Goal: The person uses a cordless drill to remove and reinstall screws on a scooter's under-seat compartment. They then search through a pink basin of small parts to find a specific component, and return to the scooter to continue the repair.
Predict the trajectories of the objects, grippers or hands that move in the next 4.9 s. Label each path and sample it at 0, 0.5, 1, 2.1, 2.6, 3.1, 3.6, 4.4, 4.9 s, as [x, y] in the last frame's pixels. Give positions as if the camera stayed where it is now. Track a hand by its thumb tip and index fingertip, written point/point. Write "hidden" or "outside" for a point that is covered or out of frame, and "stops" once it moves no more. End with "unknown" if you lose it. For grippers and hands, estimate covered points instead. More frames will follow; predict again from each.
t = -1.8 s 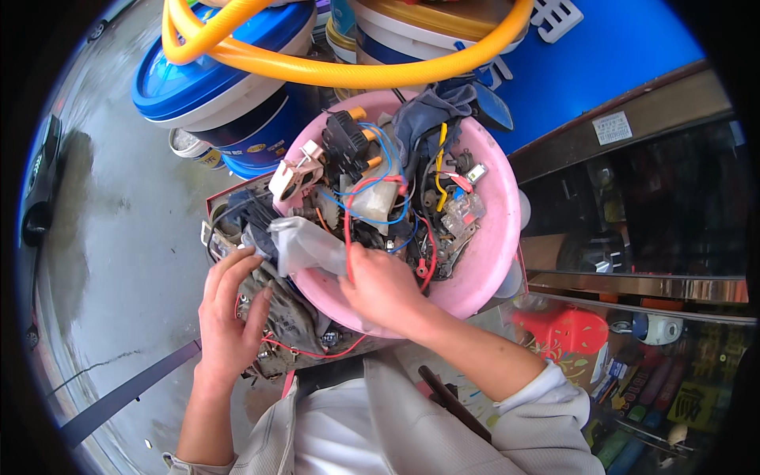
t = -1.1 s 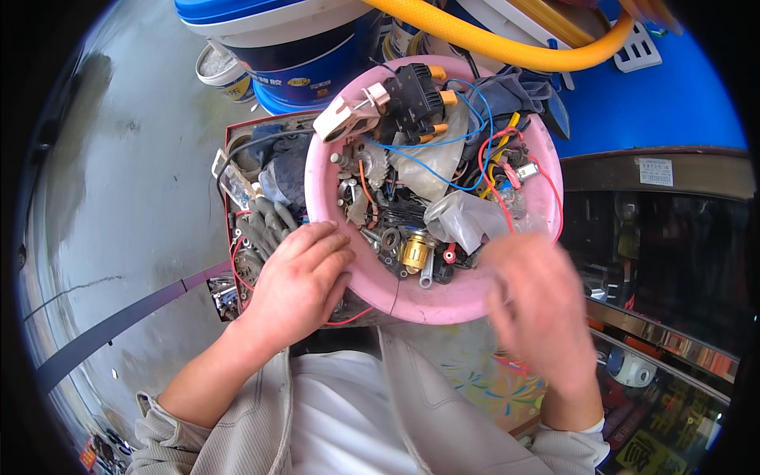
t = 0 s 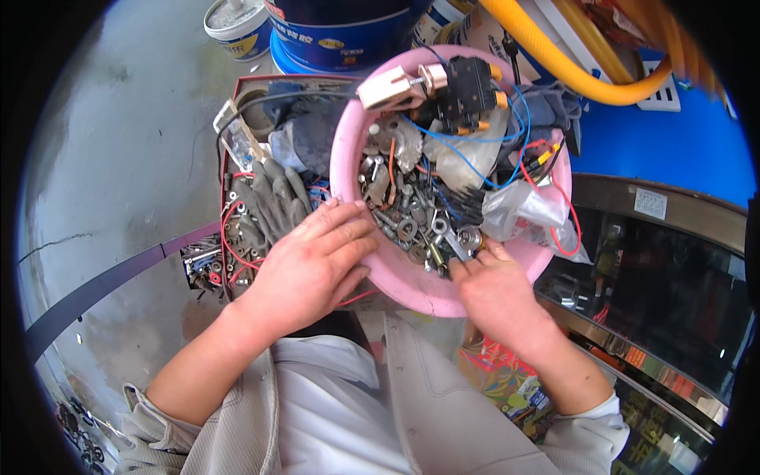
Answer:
small metal screw: hidden hidden hidden hidden hidden hidden hidden [421, 241] [349, 298]
left hand: [359, 271]/[377, 241] [360, 270]/[377, 239] [357, 271]/[375, 240] [362, 270]/[379, 239] [360, 271]/[376, 240] [364, 272]/[376, 240] [363, 271]/[377, 242] [363, 272]/[378, 242] [347, 308]/[353, 289]
right hand: [464, 284]/[457, 264] [418, 253]/[403, 231] [465, 264]/[459, 253] [443, 258]/[439, 251] [433, 245]/[422, 232] [420, 239]/[418, 230] [414, 238]/[414, 229] [426, 249]/[426, 233] [420, 294]/[415, 280]

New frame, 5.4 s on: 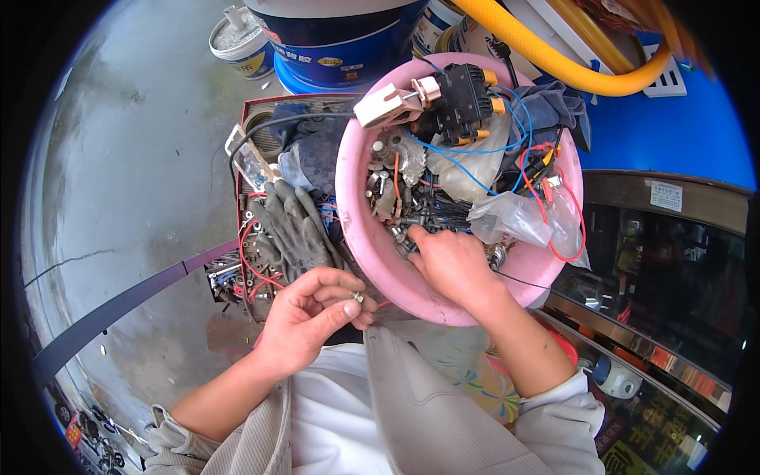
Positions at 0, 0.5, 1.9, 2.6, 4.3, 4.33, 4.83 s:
small metal screw: [357, 297] [339, 314] [328, 316] [324, 312] [331, 316] stops
left hand: [352, 307]/[360, 284] [338, 322]/[339, 309] [327, 325]/[330, 315] [323, 321]/[326, 310] [334, 323]/[334, 311] stops
right hand: [420, 257]/[426, 244] [454, 267]/[447, 255] [455, 262]/[436, 241] [433, 250]/[426, 243] [431, 260]/[414, 242] [434, 261]/[417, 243] [438, 259]/[420, 232]

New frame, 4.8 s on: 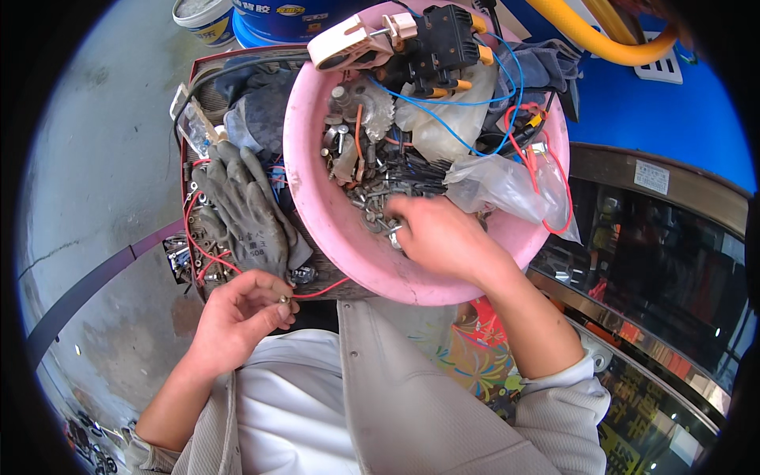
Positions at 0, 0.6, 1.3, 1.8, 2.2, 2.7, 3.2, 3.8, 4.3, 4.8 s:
small metal screw: [284, 299] [291, 303] [294, 308] [293, 310] [291, 310] [292, 311] [295, 312] [289, 309] [285, 309] [279, 304]
left hand: [287, 309]/[287, 294] [291, 313]/[292, 299] [296, 318]/[295, 304] [296, 318]/[292, 307] [294, 318]/[290, 308] [294, 318]/[290, 307] [298, 319]/[294, 308] [293, 318]/[289, 308] [287, 316]/[283, 307] [281, 313]/[277, 303]
right hand: [409, 230]/[389, 199] [403, 223]/[382, 198] [397, 226]/[369, 202] [399, 216]/[376, 187] [390, 207]/[372, 185] [386, 210]/[369, 182] [370, 200]/[360, 173] [378, 209]/[372, 184] [374, 198]/[371, 175] [364, 189]/[367, 185]

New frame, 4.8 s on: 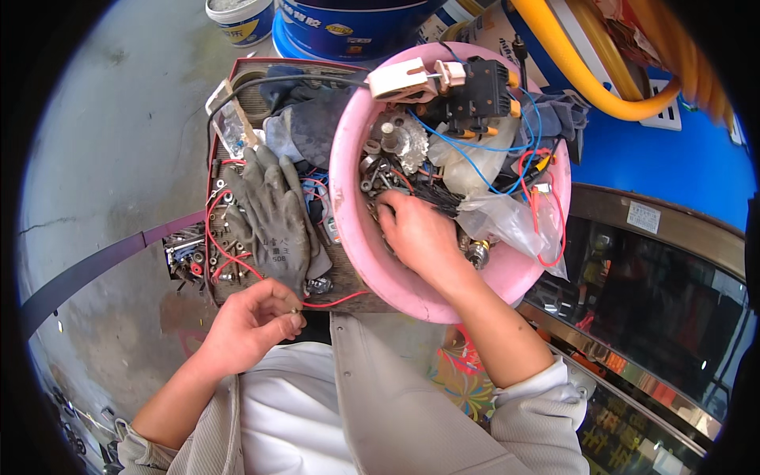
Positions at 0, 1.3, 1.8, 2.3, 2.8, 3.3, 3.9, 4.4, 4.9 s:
small metal screw: [294, 311] [265, 322] [216, 341] [228, 384] outside outside outside [545, 466] hidden
small metal screw: hidden hidden hidden hidden outside outside outside [543, 469] hidden
left hand: [296, 320]/[292, 310] [267, 330]/[266, 319] [217, 346]/[218, 335] [230, 390]/[235, 380] outside outside outside [546, 466]/[545, 465] [553, 447]/[551, 446]
right hand: [383, 212]/[384, 208] [383, 207]/[389, 204] [385, 195]/[395, 190] [334, 367]/[340, 352] outside outside outside [543, 469]/[543, 469] [554, 449]/[554, 449]

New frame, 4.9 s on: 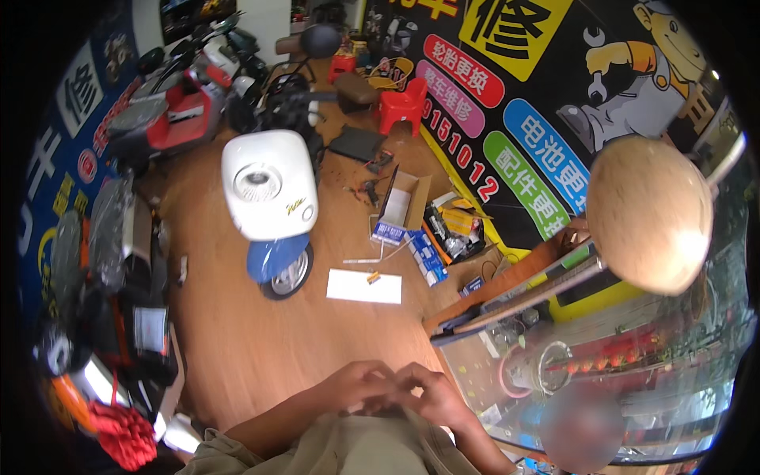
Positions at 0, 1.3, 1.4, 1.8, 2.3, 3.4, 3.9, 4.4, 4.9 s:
grey and red cordless drill with long bit: [367, 190] [367, 190] [367, 190] [367, 190] [374, 176] [303, 81] [290, 112] [285, 115] [277, 114]
left hand: [391, 383]/[391, 386] [317, 144]/[316, 149] [328, 150]/[326, 154] [350, 153]/[354, 162] [354, 147]/[356, 153] [278, 118]/[279, 116] [275, 141]/[277, 141] [286, 147]/[285, 151] [284, 147]/[287, 150]
right hand: [393, 391]/[398, 383] [371, 151]/[374, 153] [378, 159]/[382, 160] [377, 193]/[383, 193] [375, 178]/[382, 179] [314, 81]/[310, 83] [296, 107]/[291, 110] [293, 112]/[289, 113] [285, 112]/[282, 113]

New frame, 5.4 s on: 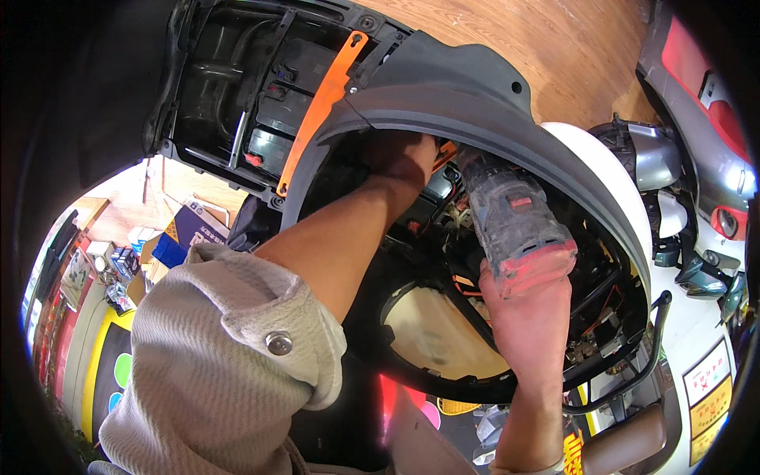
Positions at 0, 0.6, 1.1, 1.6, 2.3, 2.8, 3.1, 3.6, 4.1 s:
small metal screw: hidden hidden hidden hidden hidden [454, 196] [440, 212] [420, 194] [349, 208]
grey and red cordless drill with long bit: [517, 223] [509, 216] [513, 212] [512, 209] [509, 292] [575, 379] [558, 381] [486, 380] [389, 330]
left hand: [426, 125]/[414, 120] [432, 123]/[416, 114] [432, 116]/[417, 111] [425, 123]/[416, 118] [428, 134]/[416, 128] [464, 175]/[464, 185] [436, 184]/[449, 197] [421, 175]/[421, 182] [344, 214]/[349, 210]
right hand: [485, 271]/[503, 251] [481, 259]/[498, 233] [478, 251]/[488, 226] [485, 255]/[497, 232] [496, 344]/[529, 307] [540, 420]/[545, 378] [524, 424]/[524, 386] [486, 405]/[517, 362] [419, 340]/[422, 324]

